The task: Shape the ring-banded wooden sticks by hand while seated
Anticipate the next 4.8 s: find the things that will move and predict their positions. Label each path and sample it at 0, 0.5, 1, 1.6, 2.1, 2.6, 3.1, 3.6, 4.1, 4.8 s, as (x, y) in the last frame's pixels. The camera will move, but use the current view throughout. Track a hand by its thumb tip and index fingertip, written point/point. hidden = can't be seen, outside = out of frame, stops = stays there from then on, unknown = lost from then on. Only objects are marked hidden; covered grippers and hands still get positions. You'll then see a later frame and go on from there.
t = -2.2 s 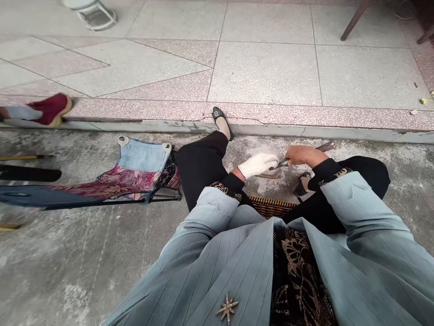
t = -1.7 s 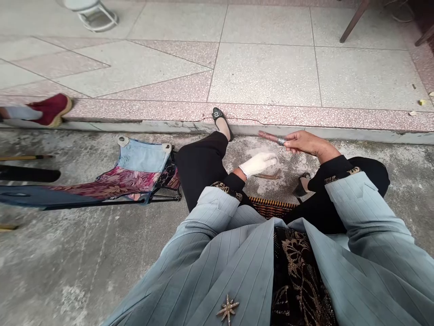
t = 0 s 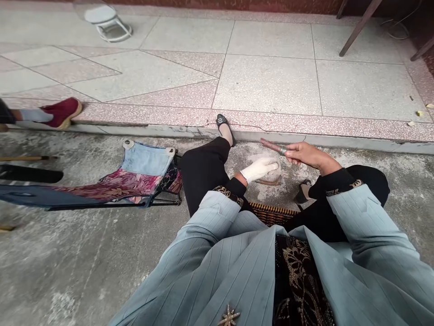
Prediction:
wooden stick with metal rings: (292, 155) (304, 159) (293, 153) (293, 174) (305, 150) (297, 148) (306, 155) (296, 145) (294, 172) (304, 152)
right hand: (284, 156)/(281, 158) (288, 163)/(291, 161) (285, 154)/(286, 159) (287, 178)/(285, 178) (289, 149)/(292, 150) (287, 152)/(287, 155) (290, 161)/(293, 159) (287, 145)/(288, 149) (286, 176)/(286, 177) (289, 150)/(292, 151)

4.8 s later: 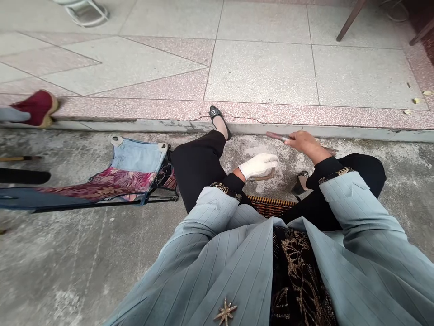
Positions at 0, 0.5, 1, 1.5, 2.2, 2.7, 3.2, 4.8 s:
wooden stick with metal rings: (300, 143) (289, 143) (302, 153) (293, 141) (289, 159) (299, 146) (294, 141) (290, 170)
left hand: (278, 164)/(277, 167) (274, 152)/(272, 159) (275, 161)/(273, 166) (279, 162)/(276, 168) (276, 161)/(276, 165) (275, 162)/(272, 166) (273, 155)/(274, 158) unknown
right hand: (285, 142)/(289, 143) (279, 142)/(280, 147) (285, 162)/(288, 162) (281, 139)/(286, 144) (282, 167)/(281, 167) (283, 145)/(287, 145) (283, 140)/(283, 144) (284, 176)/(285, 176)

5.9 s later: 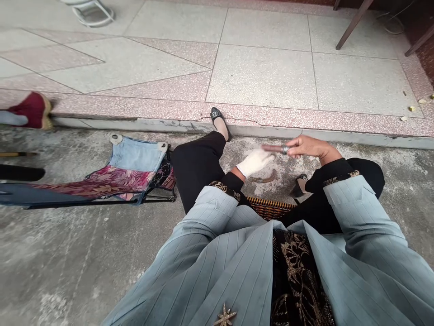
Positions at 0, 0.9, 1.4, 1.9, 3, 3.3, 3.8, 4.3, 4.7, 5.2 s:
wooden stick with metal rings: (294, 150) (293, 149) (304, 155) (290, 144) (295, 146) (305, 159) (292, 146) (295, 170) (294, 146) (292, 167)
left hand: (273, 159)/(273, 160) (273, 158)/(274, 160) (273, 163)/(271, 163) (276, 163)/(275, 165) (279, 166)/(279, 168) (276, 168)/(276, 169) (278, 165)/(277, 168) (279, 172)/(279, 173) (278, 166)/(277, 168) (278, 164)/(279, 168)
right hand: (284, 157)/(285, 159) (283, 147)/(285, 152) (284, 162)/(289, 162) (280, 141)/(282, 149) (281, 143)/(287, 149) (284, 168)/(292, 168) (280, 144)/(285, 149) (286, 180)/(293, 178) (281, 143)/(287, 149) (285, 172)/(288, 172)

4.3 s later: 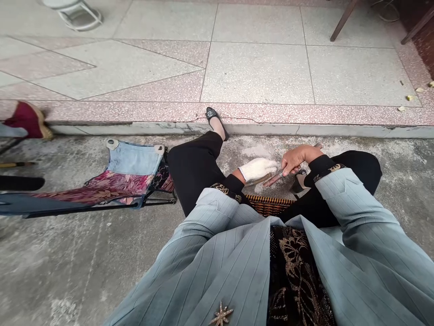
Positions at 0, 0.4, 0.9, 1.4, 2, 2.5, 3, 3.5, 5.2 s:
wooden stick with metal rings: (292, 166) (291, 142) (289, 162) (291, 146) (288, 170) (298, 144) (288, 163) (295, 145) hidden
left hand: (276, 168)/(277, 169) (275, 163)/(275, 164) (274, 161)/(276, 164) (274, 163)/(273, 165) (275, 168)/(274, 170) (276, 165)/(274, 166) (273, 158)/(273, 162) (274, 161)/(271, 165) (276, 163)/(274, 166)
right hand: (284, 176)/(290, 173) (277, 139)/(283, 144) (281, 168)/(285, 168) (277, 146)/(284, 149) (282, 175)/(283, 175) (281, 144)/(285, 144) (283, 169)/(281, 170) (279, 146)/(281, 146) unknown

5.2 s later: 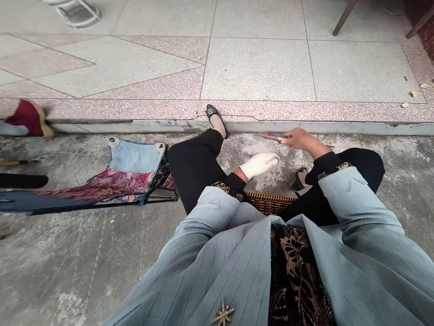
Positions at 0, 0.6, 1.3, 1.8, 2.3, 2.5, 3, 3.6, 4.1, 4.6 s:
wooden stick with metal rings: hidden (291, 147) (290, 162) (299, 139) (290, 161) (290, 135) (295, 158) (298, 141) (290, 164) (300, 146)
short curved brown stick: hidden (260, 179) hidden hidden (268, 179) (268, 179) (269, 181) (268, 180) (266, 183) (263, 182)
left hand: (277, 161)/(275, 164) (275, 156)/(277, 160) (276, 164)/(275, 165) (277, 162)/(276, 162) (272, 151)/(271, 157) (275, 153)/(274, 158) (274, 159)/(273, 162) (276, 161)/(273, 163) (275, 156)/(275, 160) (277, 164)/(274, 166)

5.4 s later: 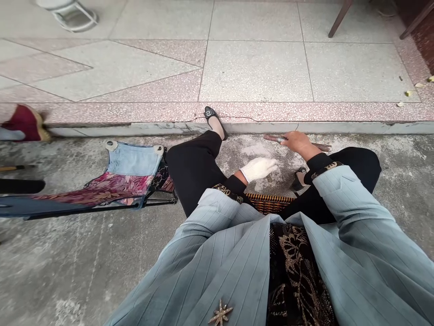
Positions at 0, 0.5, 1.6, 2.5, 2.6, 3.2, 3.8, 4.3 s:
wooden stick with metal rings: (296, 143) (288, 145) (274, 117) (275, 118) (282, 119) (275, 120) (275, 126) (282, 131)
short curved brown stick: (258, 184) (259, 175) (241, 161) (245, 163) (244, 162) (244, 163) (248, 159) (250, 164)
left hand: (276, 167)/(274, 167) (272, 154)/(271, 159) (261, 143)/(258, 148) (259, 139)/(259, 142) (259, 139)/(257, 142) (264, 140)/(262, 146) (258, 134)/(257, 141) (262, 146)/(260, 147)
right hand: (281, 143)/(285, 142) (280, 150)/(276, 151) (259, 118)/(262, 120) (265, 118)/(265, 121) (267, 123)/(269, 123) (266, 121)/(266, 124) (266, 131)/(260, 133) (269, 132)/(271, 132)

